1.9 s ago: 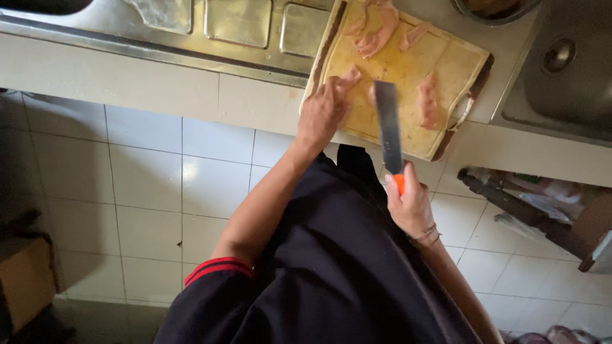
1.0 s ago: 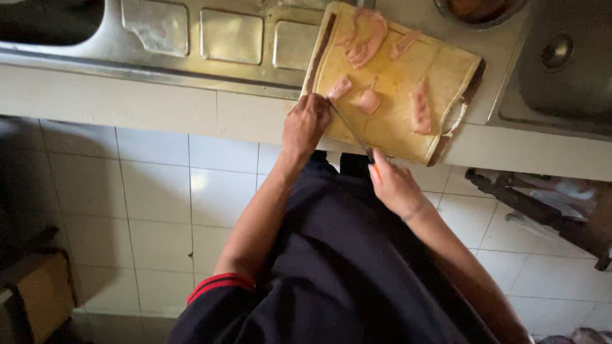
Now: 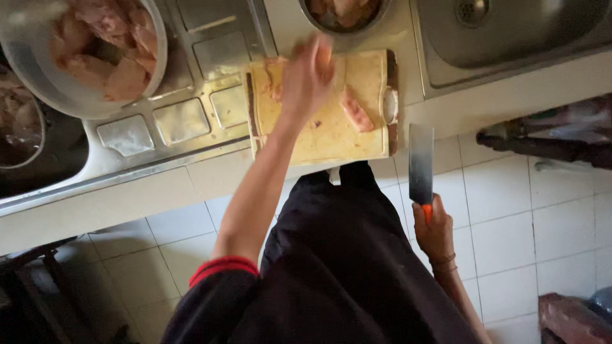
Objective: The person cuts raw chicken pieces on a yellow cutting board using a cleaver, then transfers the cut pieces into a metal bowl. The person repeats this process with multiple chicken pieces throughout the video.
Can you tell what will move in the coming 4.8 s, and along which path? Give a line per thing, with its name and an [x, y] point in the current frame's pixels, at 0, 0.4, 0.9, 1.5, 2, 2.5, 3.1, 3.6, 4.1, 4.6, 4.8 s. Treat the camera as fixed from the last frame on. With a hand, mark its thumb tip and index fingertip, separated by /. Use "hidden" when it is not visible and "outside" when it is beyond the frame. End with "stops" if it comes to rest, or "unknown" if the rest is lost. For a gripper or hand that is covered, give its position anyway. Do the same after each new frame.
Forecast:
cleaver with orange handle: [422, 182] [434, 181] [410, 173] [365, 150] [362, 152] [382, 176] [416, 172] [420, 177] [413, 170] [395, 175] [394, 175]
thick chicken strip: [357, 112] [358, 116] [353, 117] [346, 121] [345, 120] [340, 124] [349, 119] [346, 3] hidden hidden hidden
curved strip of chicken skin: [275, 80] [275, 80] [275, 80] [275, 80] [275, 80] [275, 80] [275, 80] [274, 75] [271, 69] [254, 76] [230, 79]
left hand: [337, 65]/[325, 40] [358, 126]/[362, 98] [354, 130]/[345, 109] [333, 138]/[334, 124] [333, 136]/[337, 124] [322, 141]/[318, 126] [351, 124]/[345, 105] [344, 7]/[333, 11] [282, 64]/[273, 58] [269, 70]/[256, 49] [279, 71]/[254, 71]
right hand: [416, 204]/[420, 201] [425, 206]/[428, 202] [407, 197]/[411, 190] [378, 178]/[383, 167] [377, 179]/[379, 161] [394, 203]/[395, 193] [410, 197]/[414, 196] [414, 199]/[417, 200] [408, 197]/[412, 191] [391, 200]/[396, 194] [390, 200]/[393, 196]

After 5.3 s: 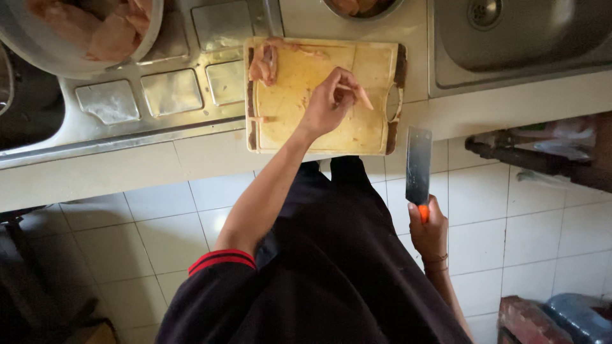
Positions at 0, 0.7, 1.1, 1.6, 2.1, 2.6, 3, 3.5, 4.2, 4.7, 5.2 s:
cleaver with orange handle: [419, 180] [419, 177] [420, 178] [426, 178] [417, 173] [414, 171] [408, 156] [391, 92] [374, 109] stops
small metal bowl: [361, 4] [361, 4] [361, 4] [361, 4] [361, 4] [361, 4] [361, 4] [361, 4] [390, 7] [302, 113] [325, 110]
curved strip of chicken skin: [264, 62] [264, 62] [264, 62] [264, 62] [271, 59] [304, 54] [281, 54] stops
thin chicken scrap: [361, 95] [367, 107] [384, 113] [366, 102] [324, 87] [324, 87] [323, 92] hidden hidden hidden hidden
pale chicken chunk: hidden hidden hidden hidden hidden hidden hidden hidden hidden [292, 123] [308, 148]
bunch of cut chicken chunks: hidden hidden hidden hidden hidden hidden hidden outside [382, 9] [290, 111] [307, 113]
left hand: [352, 97]/[353, 86] [363, 106]/[370, 106] [379, 118]/[388, 124] [363, 111]/[364, 102] [276, 60]/[263, 57] [290, 55]/[299, 57] [323, 101]/[317, 71] [301, 128]/[286, 107] [276, 161]/[254, 147] [253, 142]/[248, 129] [229, 142]/[214, 118]
right hand: [411, 204]/[416, 198] [412, 203]/[416, 197] [414, 204]/[418, 197] [418, 203]/[423, 197] [412, 198]/[416, 196] [409, 199]/[412, 194] [403, 189]/[414, 163] [404, 131]/[400, 108] [422, 23]/outside [330, 131]/[341, 107] [312, 133]/[313, 124]

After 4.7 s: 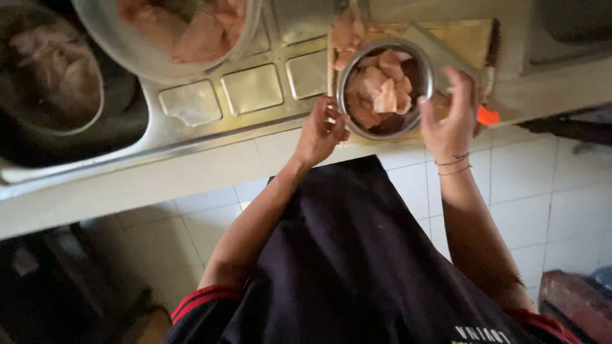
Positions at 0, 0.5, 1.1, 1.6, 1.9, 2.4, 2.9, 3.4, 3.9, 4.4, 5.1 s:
pale chicken chunk: [386, 97] [409, 117] [340, 149] [343, 144] [375, 127] hidden hidden hidden hidden hidden hidden
bunch of cut chicken chunks: [378, 88] [388, 90] [388, 90] [388, 90] [388, 90] [388, 90] [388, 90] [388, 90] [393, 94] [396, 88] [426, 67]
left hand: [345, 119]/[339, 107] [332, 118]/[319, 97] [329, 127]/[344, 126] [334, 125]/[348, 121] [365, 111]/[380, 96] [371, 122]/[351, 101] [372, 120]/[351, 100] [369, 118]/[351, 98] [371, 120]/[352, 100] [368, 121]/[347, 101] [365, 120]/[351, 110]
right hand: [425, 101]/[440, 77] [414, 103]/[413, 95] [400, 114]/[390, 83] [421, 95]/[425, 85] [420, 109]/[410, 99] [467, 64]/[475, 40] [400, 110]/[397, 99] [442, 67]/[445, 45] [410, 101]/[412, 85] [405, 97]/[407, 85] [451, 59]/[459, 23]

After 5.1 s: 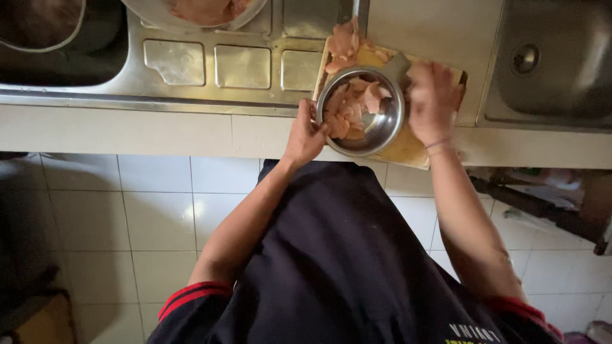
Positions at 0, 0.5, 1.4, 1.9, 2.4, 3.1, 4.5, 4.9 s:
small metal bowl: [361, 111] [357, 112] [359, 110] [359, 108] [360, 110] [362, 115] [372, 133] [372, 133]
bunch of cut chicken chunks: [394, 95] [417, 88] [423, 84] [418, 78] [413, 72] [418, 77] [451, 80] [372, 126]
left hand: [327, 125]/[317, 111] [326, 125]/[318, 115] [327, 122]/[316, 118] [328, 121]/[321, 115] [329, 120]/[324, 115] [331, 123]/[321, 120] [446, 103]/[457, 71] [385, 157]/[379, 111]
right hand: [415, 96]/[430, 65] [364, 123]/[361, 100] [420, 79]/[432, 66] [353, 131]/[349, 124] [406, 82]/[418, 67] [385, 116]/[380, 106] [447, 88]/[456, 72] [417, 123]/[433, 80]

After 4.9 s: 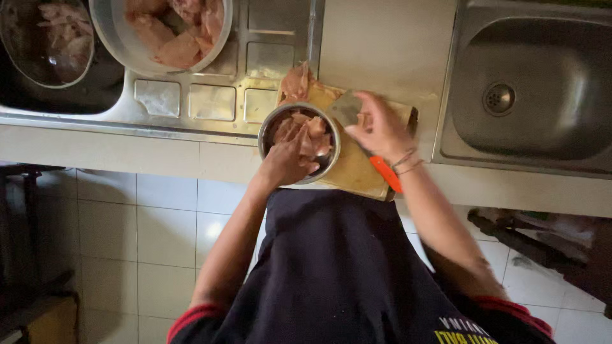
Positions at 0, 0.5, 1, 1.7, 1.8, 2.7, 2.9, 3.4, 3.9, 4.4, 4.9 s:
cleaver with orange handle: [366, 140] [366, 140] [366, 140] [366, 140] [366, 140] [396, 165] [402, 165] [388, 164] [317, 158] [281, 149] [308, 161]
small metal bowl: [299, 143] [304, 144] [325, 107] [397, 47] [392, 42] stops
curved strip of chicken skin: [295, 83] [295, 83] [295, 83] [295, 83] [295, 83] [264, 31] outside outside hidden hidden hidden
bunch of cut chicken chunks: [306, 137] [303, 142] [323, 107] [393, 51] [387, 47] stops
large raw chicken breast: hidden hidden hidden hidden hidden [151, 19] [152, 15] [153, 5] outside outside [215, 54]
left hand: [317, 165]/[305, 121] [278, 160]/[266, 139] [294, 119]/[281, 100] [298, 127]/[291, 105] [307, 135]/[303, 114] [255, 19]/[253, 11] outside outside outside outside [196, 32]/[209, 28]
right hand: [346, 135]/[353, 97] [373, 116]/[370, 105] [350, 112]/[361, 83] [401, 69]/[414, 61] [404, 85]/[419, 72] [363, 207]/[383, 189] [365, 210]/[388, 193] [353, 205]/[372, 195] [274, 202]/[300, 186] [237, 191]/[257, 177] [267, 203]/[291, 185]

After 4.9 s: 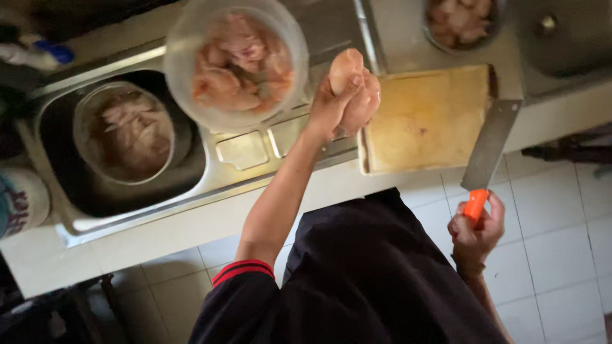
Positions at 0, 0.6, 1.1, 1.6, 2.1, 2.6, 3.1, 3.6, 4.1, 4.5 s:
cleaver with orange handle: [487, 161] outside outside outside [576, 131] [556, 148] [589, 145] [605, 149] [610, 143] [588, 127]
large raw chicken breast: [355, 91] [476, 118] [468, 124] [467, 111] [457, 131] [457, 131] [456, 131] [466, 131] [476, 138] [478, 139]
left hand: [360, 75]/[358, 68] [490, 147]/[504, 113] [486, 126]/[497, 112] [486, 110]/[476, 101] [476, 122]/[463, 122] [467, 125]/[458, 120] [464, 123]/[461, 112] [488, 120]/[483, 116] [496, 125]/[490, 122] [499, 126]/[494, 121]
right hand: [461, 216]/[482, 190] [597, 199]/outside outside outside [515, 164]/[528, 148] [507, 181]/[515, 161] [529, 182]/[539, 162] [539, 184]/[547, 174] [541, 181]/[550, 167] [526, 161]/[537, 143]

